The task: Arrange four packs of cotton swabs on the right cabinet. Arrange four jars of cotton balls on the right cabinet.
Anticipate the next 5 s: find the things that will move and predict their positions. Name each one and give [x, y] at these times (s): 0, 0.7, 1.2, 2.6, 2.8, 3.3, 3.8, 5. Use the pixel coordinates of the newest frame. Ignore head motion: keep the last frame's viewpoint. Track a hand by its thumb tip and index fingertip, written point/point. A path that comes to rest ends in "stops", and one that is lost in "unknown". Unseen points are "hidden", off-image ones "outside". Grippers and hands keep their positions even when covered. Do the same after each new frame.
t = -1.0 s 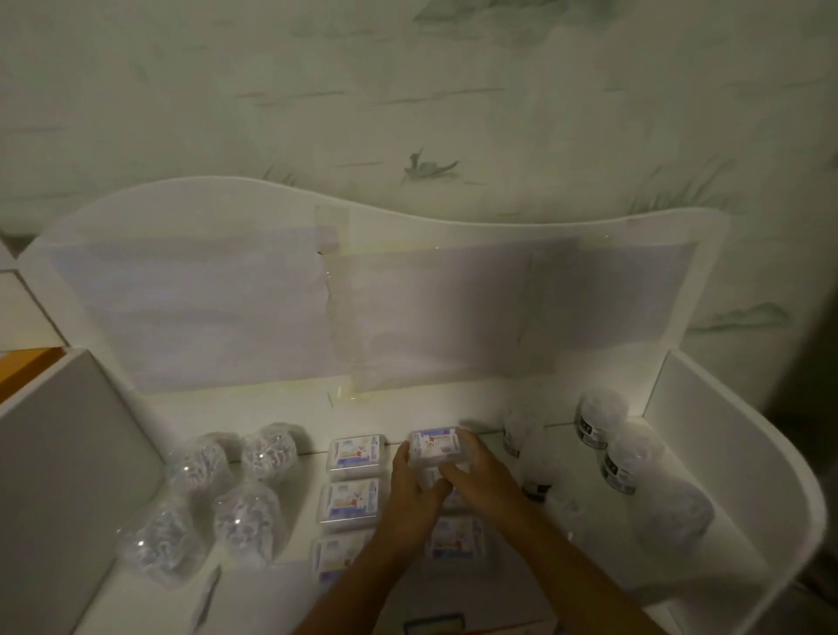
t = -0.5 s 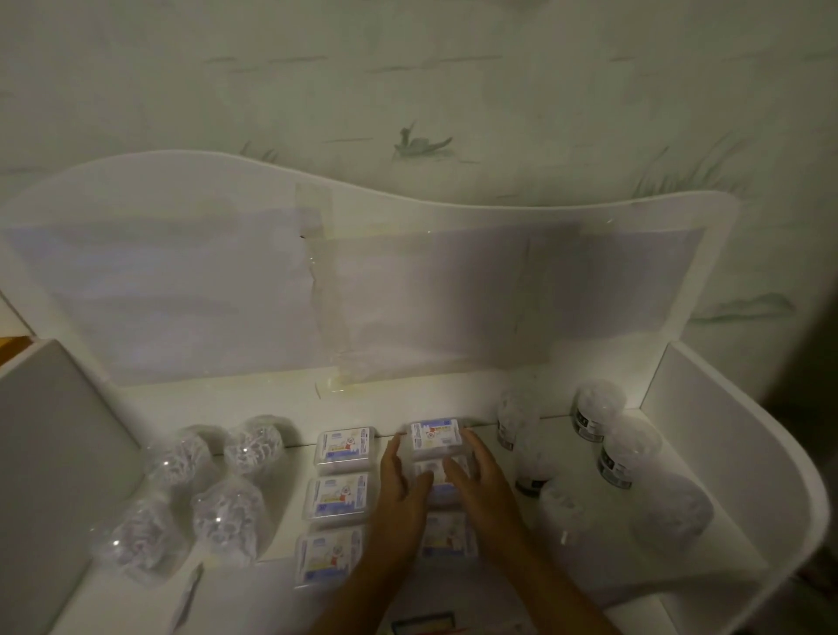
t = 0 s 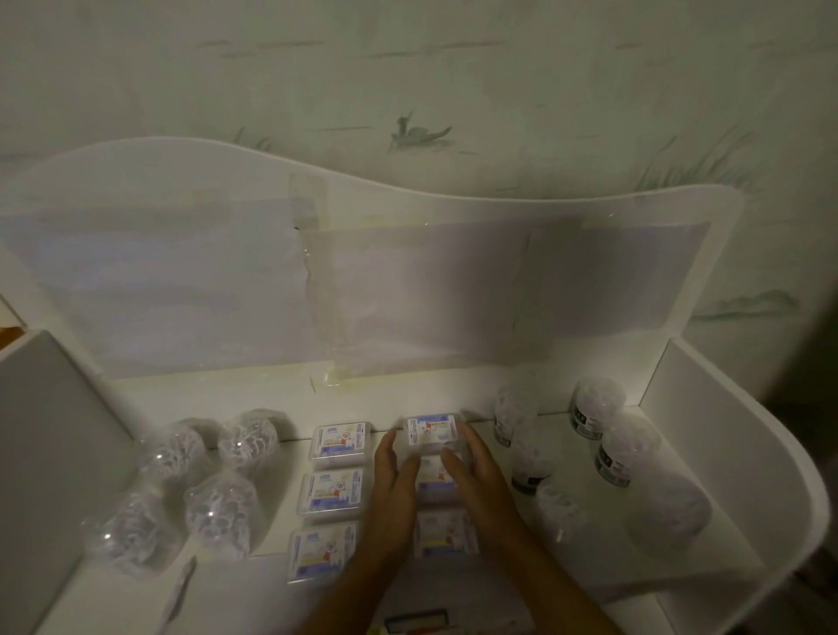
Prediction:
clear round jar of cotton balls: [173, 453] [173, 453] [173, 453] [147, 450] [145, 447] [142, 448] hidden [134, 452]
left hand: [412, 450]/[399, 423] [429, 452]/[409, 427] [409, 413]/[413, 383] [114, 476]/[132, 451] [104, 473]/[131, 448] [103, 478]/[121, 451] [131, 419]/[145, 394] [200, 461]/[234, 455]
right hand: [437, 451]/[451, 417] [436, 458]/[448, 423] [424, 414]/[426, 379] [121, 475]/[178, 434] [119, 474]/[172, 433] [106, 477]/[165, 437] [133, 427]/[158, 394] [233, 452]/[247, 438]

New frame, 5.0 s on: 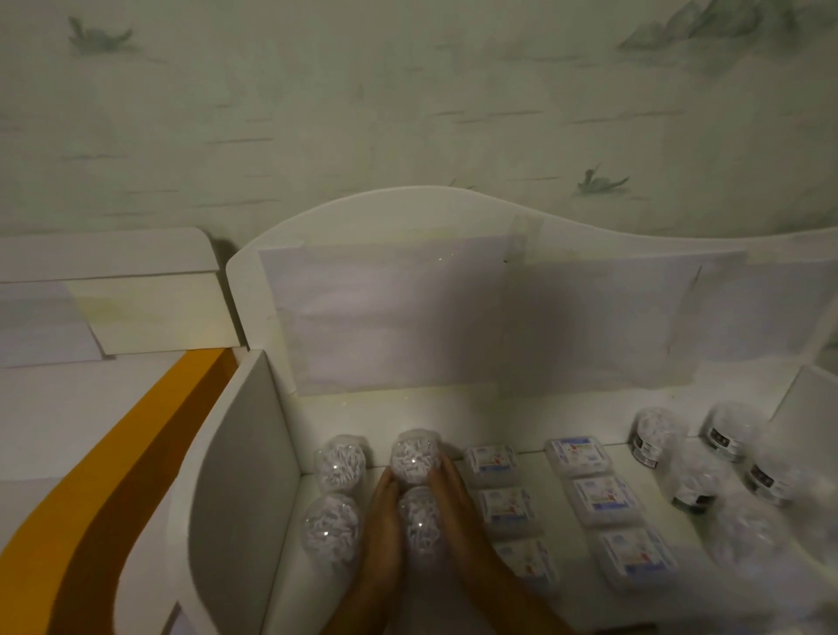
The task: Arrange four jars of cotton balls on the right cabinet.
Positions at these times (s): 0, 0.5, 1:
right hand: [425, 465]/[423, 454] [428, 465]/[429, 446] [427, 468]/[436, 443]

